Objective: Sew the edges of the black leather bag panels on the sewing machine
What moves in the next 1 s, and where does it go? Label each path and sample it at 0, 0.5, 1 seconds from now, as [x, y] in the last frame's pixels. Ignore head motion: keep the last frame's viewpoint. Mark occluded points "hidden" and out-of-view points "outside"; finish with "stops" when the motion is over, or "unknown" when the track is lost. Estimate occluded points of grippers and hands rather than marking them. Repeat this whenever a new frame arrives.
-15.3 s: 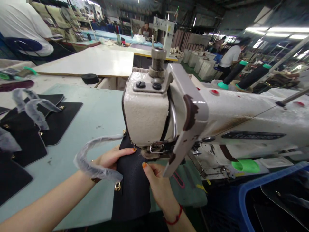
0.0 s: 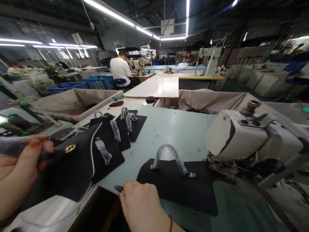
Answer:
pink thread snips: [121, 189] [191, 200] [252, 209]

